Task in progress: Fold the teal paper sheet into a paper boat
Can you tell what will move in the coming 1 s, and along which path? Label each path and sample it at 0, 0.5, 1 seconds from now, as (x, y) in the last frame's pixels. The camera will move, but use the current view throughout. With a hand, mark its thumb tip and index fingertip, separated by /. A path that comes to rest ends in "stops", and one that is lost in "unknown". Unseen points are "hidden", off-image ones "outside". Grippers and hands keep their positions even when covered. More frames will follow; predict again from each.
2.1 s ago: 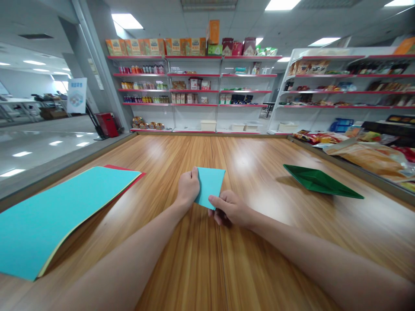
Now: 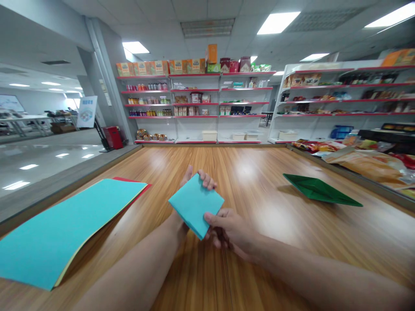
folded teal paper: (196, 205) (224, 182) (218, 194)
right hand: (206, 210)/(209, 231) (222, 200)/(225, 214) (214, 220)/(223, 237)

